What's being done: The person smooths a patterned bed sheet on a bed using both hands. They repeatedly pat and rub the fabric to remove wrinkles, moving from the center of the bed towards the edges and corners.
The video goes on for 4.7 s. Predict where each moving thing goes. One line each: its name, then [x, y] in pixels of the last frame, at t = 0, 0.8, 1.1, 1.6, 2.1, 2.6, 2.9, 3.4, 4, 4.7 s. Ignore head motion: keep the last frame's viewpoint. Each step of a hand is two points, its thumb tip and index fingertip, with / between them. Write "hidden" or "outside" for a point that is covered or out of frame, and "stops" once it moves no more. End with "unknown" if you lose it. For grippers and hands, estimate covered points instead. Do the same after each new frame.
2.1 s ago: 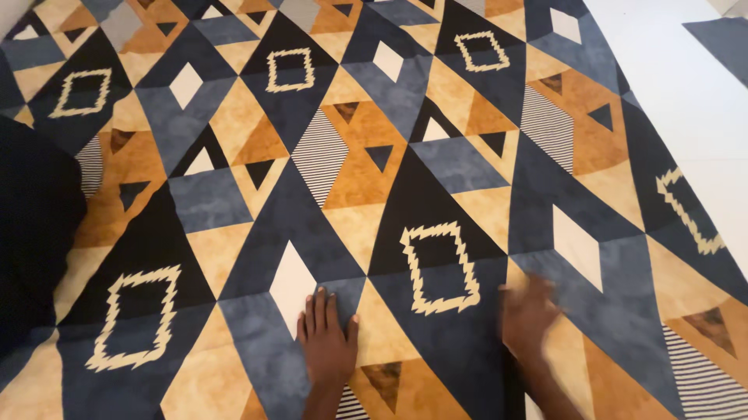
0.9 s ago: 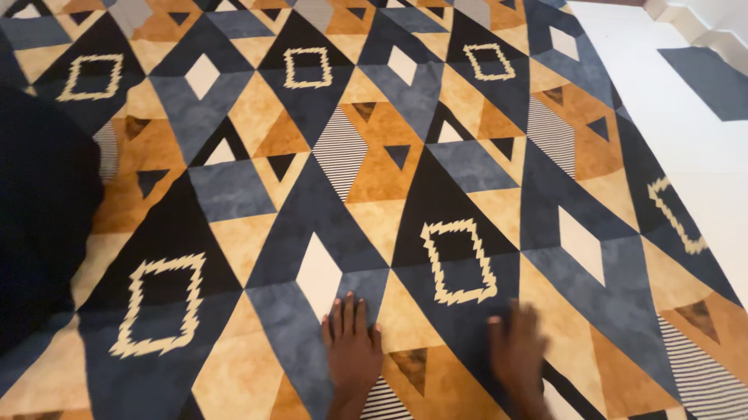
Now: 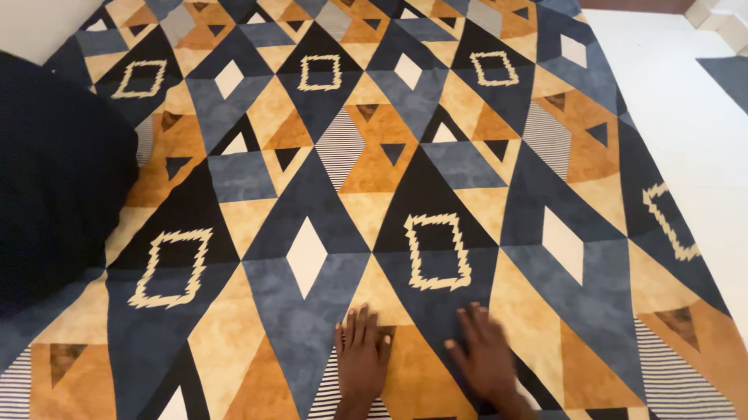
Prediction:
left hand: [385, 339]/[371, 314] [438, 334]/[418, 308] [454, 332]/[432, 304] [454, 328]/[434, 302] [455, 326]/[433, 301] [444, 339]/[435, 313] [435, 351]/[429, 327] [426, 358]/[422, 335] [386, 345]/[377, 324] [389, 343]/[381, 320]
right hand: [450, 344]/[464, 312] [503, 333]/[526, 308] [496, 339]/[507, 305] [519, 333]/[533, 304] [642, 345]/[678, 337] [514, 362]/[539, 332] [546, 377]/[577, 351] [459, 367]/[473, 336] [426, 366]/[436, 334] [477, 350]/[489, 321]

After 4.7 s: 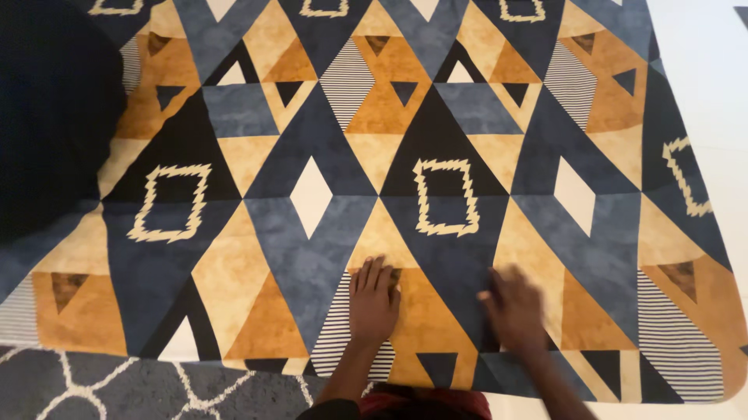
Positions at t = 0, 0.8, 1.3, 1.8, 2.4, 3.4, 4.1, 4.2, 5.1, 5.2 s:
geometric patterned bed sheet: [379, 126] [389, 124] [394, 122] [374, 126] [365, 123] [381, 127] [360, 127] [356, 128] [362, 131] [368, 128]
left hand: [396, 288]/[389, 267] [414, 269]/[399, 248] [412, 269]/[398, 249] [397, 274]/[387, 253] [350, 260]/[342, 236] [326, 262]/[308, 241] [302, 266]/[286, 242] [298, 266]/[283, 243] [259, 247]/[237, 228] [258, 248]/[235, 228]
right hand: [483, 297]/[497, 270] [538, 252]/[557, 238] [478, 275]/[487, 245] [405, 283]/[415, 252] [365, 270]/[374, 239] [463, 239]/[471, 219] [397, 250]/[417, 228] [372, 252]/[394, 228] [320, 295]/[319, 266] [357, 260]/[365, 231]

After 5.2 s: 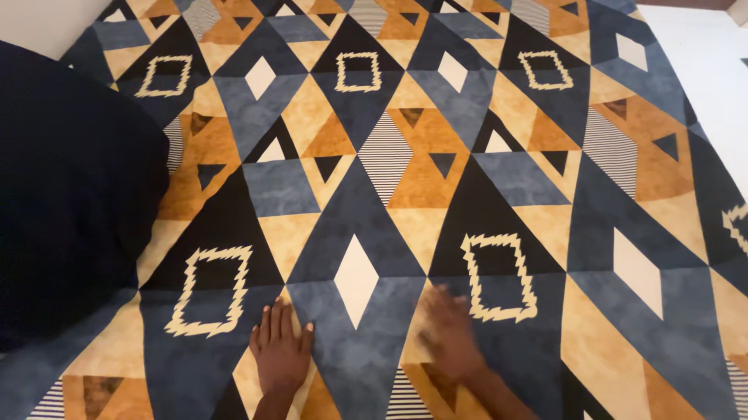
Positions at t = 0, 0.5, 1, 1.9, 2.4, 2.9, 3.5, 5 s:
geometric patterned bed sheet: [418, 198] [416, 201] [400, 188] [392, 200] [403, 199] [405, 199] [377, 192] [366, 184]
left hand: [307, 325]/[283, 304] [303, 327]/[279, 306] [299, 319]/[275, 297] [242, 327]/[233, 309] [232, 332]/[214, 315] [237, 330]/[219, 312] [168, 331]/[148, 310] [132, 316]/[117, 302]
right hand: [414, 338]/[419, 304] [370, 384]/[357, 359] [325, 331]/[335, 293] [351, 314]/[358, 285] [312, 347]/[312, 317] [307, 302]/[319, 271] [246, 285]/[266, 250] [190, 246]/[201, 215]

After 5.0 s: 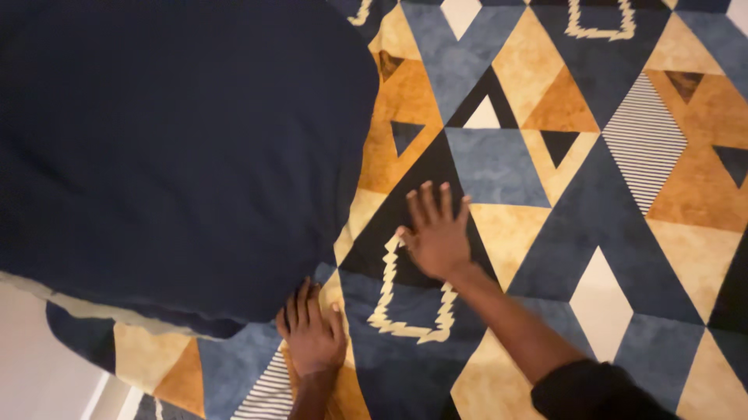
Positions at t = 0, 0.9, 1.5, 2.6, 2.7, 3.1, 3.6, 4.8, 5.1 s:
geometric patterned bed sheet: [690, 210] [571, 179] [568, 164] [542, 143] [541, 144] [434, 150] [382, 166] [508, 215] [591, 247]
left hand: [332, 305]/[314, 285] [284, 329]/[264, 311] [256, 344]/[232, 323] [237, 335]/[212, 316] [226, 334]/[199, 313] [157, 342]/[124, 323] [142, 340]/[111, 323] [210, 346]/[183, 324] [246, 335]/[226, 320]
right hand: [392, 235]/[403, 199] [353, 317]/[350, 281] [376, 309]/[387, 273] [309, 322]/[324, 288] [312, 320]/[330, 290] [221, 359]/[228, 321] [137, 339]/[139, 293] [251, 396]/[254, 373] outside/[270, 390]

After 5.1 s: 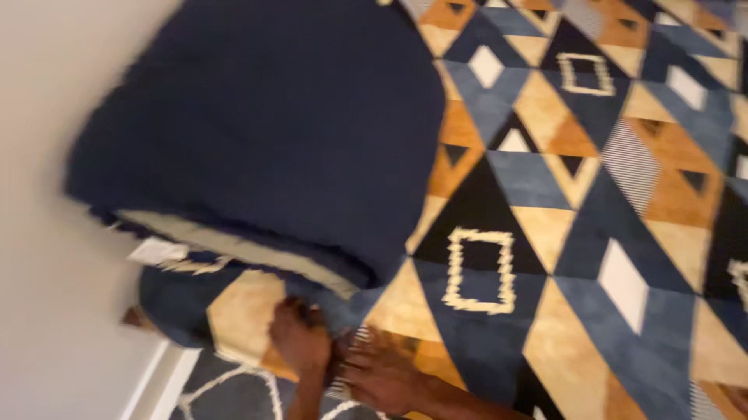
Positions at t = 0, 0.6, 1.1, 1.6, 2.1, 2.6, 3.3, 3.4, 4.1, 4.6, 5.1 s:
geometric patterned bed sheet: [608, 210] [663, 217] [681, 215] [685, 221] [689, 220] [657, 211] [659, 209] [657, 209] [681, 208] [686, 213] [687, 209]
left hand: [317, 310]/[296, 298] [362, 315]/[353, 299] [384, 323]/[372, 302] [384, 326]/[373, 306] [435, 300]/[423, 274] [450, 301]/[430, 273] [450, 301]/[429, 272] [450, 300]/[428, 272] [449, 285]/[432, 263] [488, 282]/[468, 260] [485, 281]/[464, 258]
right hand: [356, 381]/[346, 353] [384, 390]/[375, 360] [536, 326]/[555, 298] [471, 348]/[477, 314] [479, 333]/[494, 301] [558, 322]/[583, 303] [562, 307]/[587, 286] [541, 301]/[563, 280] [576, 285]/[595, 266] [550, 302]/[558, 270] [610, 289]/[631, 273]

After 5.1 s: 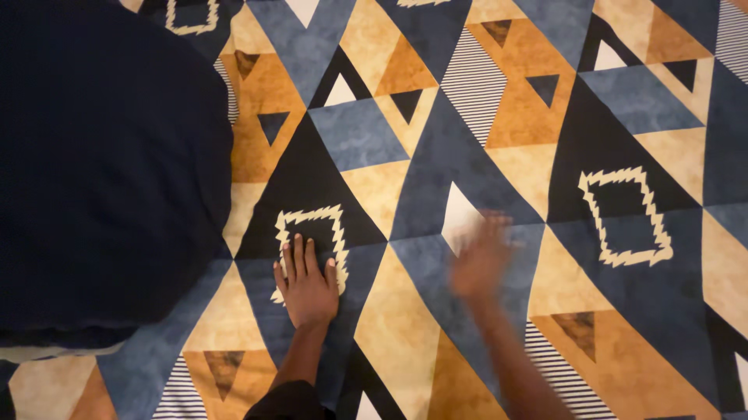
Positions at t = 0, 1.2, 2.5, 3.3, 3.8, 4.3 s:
geometric patterned bed sheet: [520, 135] [512, 141] [500, 150] [500, 144] [516, 138] [523, 136]
left hand: [330, 260]/[307, 240] [334, 278]/[320, 255] [340, 298]/[320, 271] [353, 281]/[340, 256] [363, 273]/[348, 248] [393, 261]/[372, 234]
right hand: [457, 240]/[479, 216] [439, 275]/[455, 244] [363, 297]/[377, 264] [369, 286]/[375, 251] [485, 247]/[509, 226] [472, 248]/[488, 213]

